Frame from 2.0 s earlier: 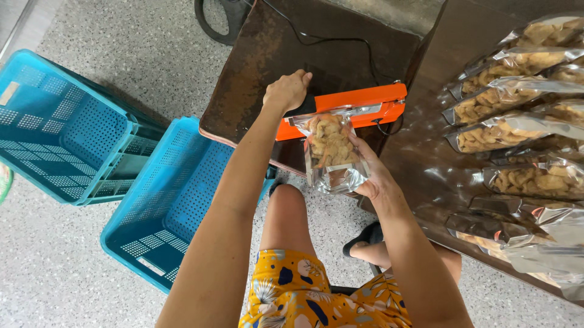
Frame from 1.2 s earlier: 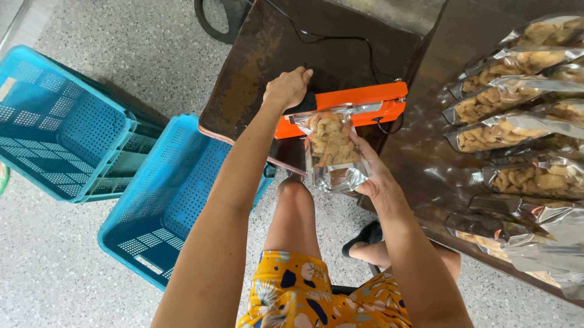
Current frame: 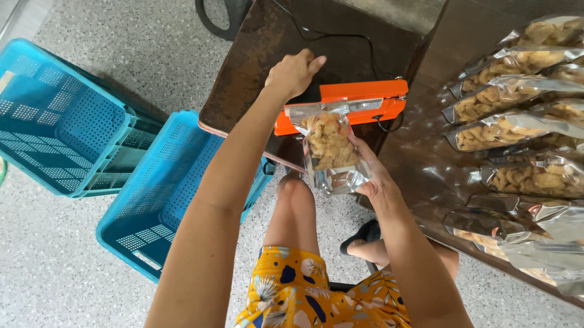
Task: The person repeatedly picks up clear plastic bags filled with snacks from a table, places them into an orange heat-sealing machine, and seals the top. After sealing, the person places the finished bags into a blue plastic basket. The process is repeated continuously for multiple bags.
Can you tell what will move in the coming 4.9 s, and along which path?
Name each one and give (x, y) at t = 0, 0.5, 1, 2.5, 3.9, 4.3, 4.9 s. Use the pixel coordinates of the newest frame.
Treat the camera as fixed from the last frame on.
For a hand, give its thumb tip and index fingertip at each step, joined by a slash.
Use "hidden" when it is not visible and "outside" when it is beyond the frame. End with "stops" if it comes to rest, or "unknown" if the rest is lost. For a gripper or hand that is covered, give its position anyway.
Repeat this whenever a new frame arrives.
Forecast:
orange heat sealer: (341, 105) (326, 101) (326, 101) (326, 101) (351, 96) stops
clear bag of snacks: (329, 146) (262, 189) (184, 185) hidden hidden hidden hidden
clear bag of snacks: hidden hidden hidden (578, 217) (341, 137) stops
left hand: (322, 59)/(309, 61) (237, 145)/(238, 128) (168, 185)/(167, 181) (526, 262)/(547, 226) (319, 48)/(305, 53) (313, 56)/(301, 64) (309, 59)/(301, 64)
right hand: (350, 137)/(327, 138) (275, 185)/(262, 169) (230, 190)/(227, 168) (386, 192)/(389, 177) (357, 127)/(345, 128) (357, 123)/(342, 126) (357, 127)/(347, 130)

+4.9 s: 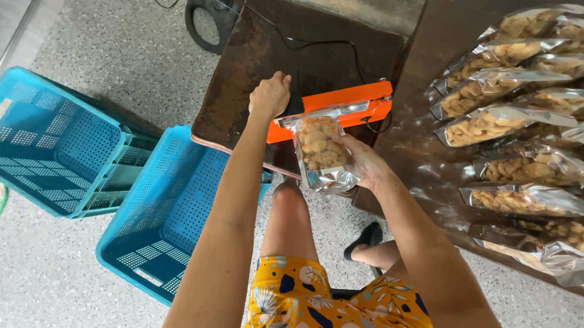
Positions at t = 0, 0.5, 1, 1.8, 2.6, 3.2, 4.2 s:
clear bag of snacks: (324, 149) (324, 150) (323, 150) (325, 149) (283, 178) (188, 186) (230, 210)
left hand: (288, 75)/(282, 80) (288, 79)/(284, 82) (289, 79)/(285, 81) (289, 77)/(285, 80) (246, 67)/(237, 53) (172, 189)/(179, 175) (232, 212)/(230, 199)
right hand: (337, 138)/(329, 140) (337, 138)/(327, 140) (337, 137)/(329, 140) (338, 138)/(330, 140) (294, 181)/(292, 154) (227, 188)/(225, 162) (291, 165)/(291, 155)

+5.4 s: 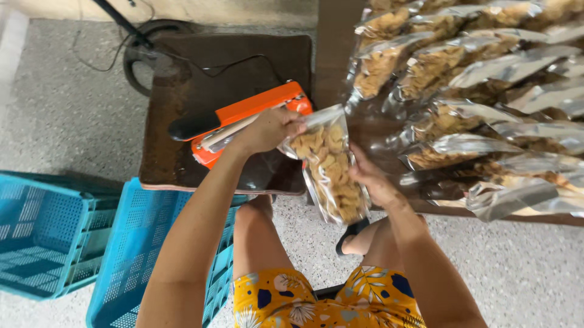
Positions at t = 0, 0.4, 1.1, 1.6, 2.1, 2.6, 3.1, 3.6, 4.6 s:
orange heat sealer: (245, 121) (245, 121) (255, 122) (256, 121) (255, 122) (256, 123) (254, 123) (253, 122) (233, 123)
clear bag of snacks: (328, 167) (285, 183) (255, 163) (259, 163) (261, 162) (262, 162) (262, 162) (262, 162) (230, 208)
left hand: (306, 126)/(303, 125) (211, 85)/(207, 86) (204, 98)/(201, 107) (205, 102)/(206, 108) (210, 103)/(211, 108) (212, 102)/(213, 108) (212, 102)/(212, 107) (212, 102)/(213, 106) (156, 170)/(156, 154)
right hand: (351, 166)/(347, 138) (292, 174)/(283, 178) (256, 146)/(245, 156) (259, 145)/(248, 156) (260, 146)/(250, 157) (261, 145)/(251, 156) (260, 145)/(250, 156) (262, 145)/(252, 156) (230, 207)/(225, 189)

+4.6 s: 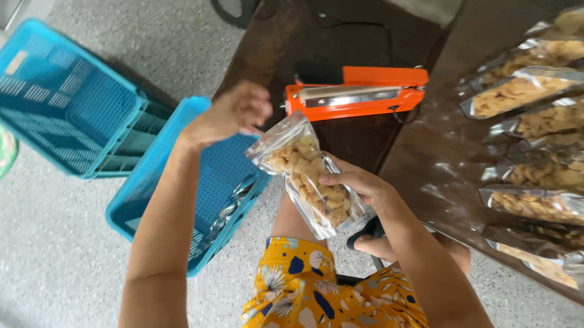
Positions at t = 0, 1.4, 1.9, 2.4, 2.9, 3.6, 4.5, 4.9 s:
clear bag of snacks: (308, 178) (247, 180) hidden hidden hidden hidden hidden hidden
clear bag of snacks: (516, 94) (516, 94) (516, 94) (510, 96) (403, 175) (347, 143) (351, 142) (353, 142)
left hand: (267, 113)/(267, 95) (252, 183)/(252, 174) (393, 151)/(397, 131) (531, 69)/(521, 69) (417, 102)/(412, 96) (330, 46)/(315, 53) (327, 55)/(320, 58) (330, 59)/(321, 63)
right hand: (321, 180)/(310, 157) (321, 173)/(320, 159) (452, 159)/(456, 149) (468, 175)/(487, 161) (429, 189)/(425, 161) (370, 133)/(357, 130) stops

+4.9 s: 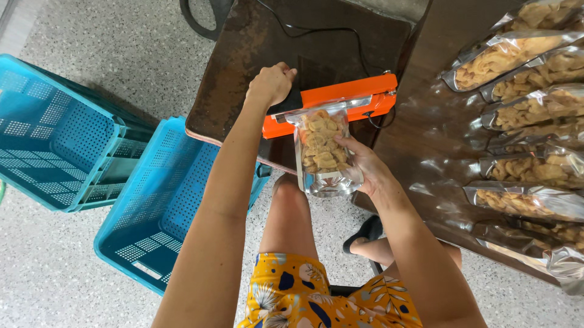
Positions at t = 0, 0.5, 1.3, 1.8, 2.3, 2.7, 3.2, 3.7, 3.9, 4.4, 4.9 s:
clear bag of snacks: (325, 148) (325, 148) (325, 148) (325, 146) (294, 174) (212, 183) (224, 166) (255, 182) (248, 183) hidden hidden
left hand: (294, 69)/(287, 73) (294, 70)/(288, 72) (293, 70)/(288, 72) (295, 66)/(286, 67) (252, 52)/(251, 49) (170, 158)/(180, 164) (211, 169)/(211, 165) (256, 181)/(251, 173) (240, 169)/(243, 166) (232, 197)/(229, 197) (213, 205)/(206, 207)
right hand: (339, 137)/(325, 136) (339, 137)/(324, 139) (339, 137)/(324, 139) (341, 136)/(326, 136) (306, 175)/(293, 154) (218, 195)/(211, 158) (262, 173)/(260, 156) (272, 169)/(270, 154) (237, 165)/(234, 152) (196, 180)/(190, 167) (198, 171)/(197, 159)

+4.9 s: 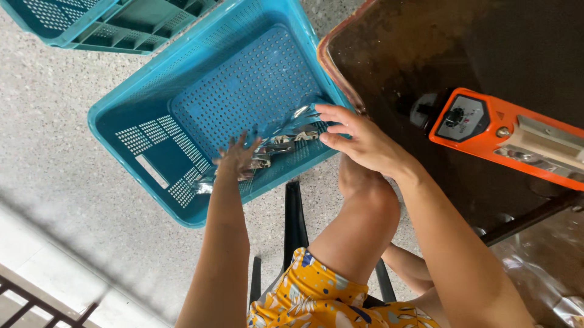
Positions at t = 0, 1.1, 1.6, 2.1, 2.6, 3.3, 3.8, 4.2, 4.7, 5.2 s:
orange heat sealer: (516, 138) (516, 138) (516, 138) (516, 138) (516, 138) (583, 145) (583, 141) (570, 136) (564, 134) (564, 134)
clear bag of snacks: (583, 301) (583, 301) (583, 301) (579, 249) (463, 198) (446, 152) (448, 149) (446, 152) stops
left hand: (262, 139)/(245, 130) (304, 122)/(293, 109) outside outside outside outside outside outside outside outside
right hand: (323, 139)/(318, 110) (439, 197)/(427, 165) (574, 286)/(577, 267) outside/(561, 321) outside/(580, 286) outside/(566, 229) outside/(561, 224) outside/(561, 220) outside/(559, 225) outside/(561, 225)

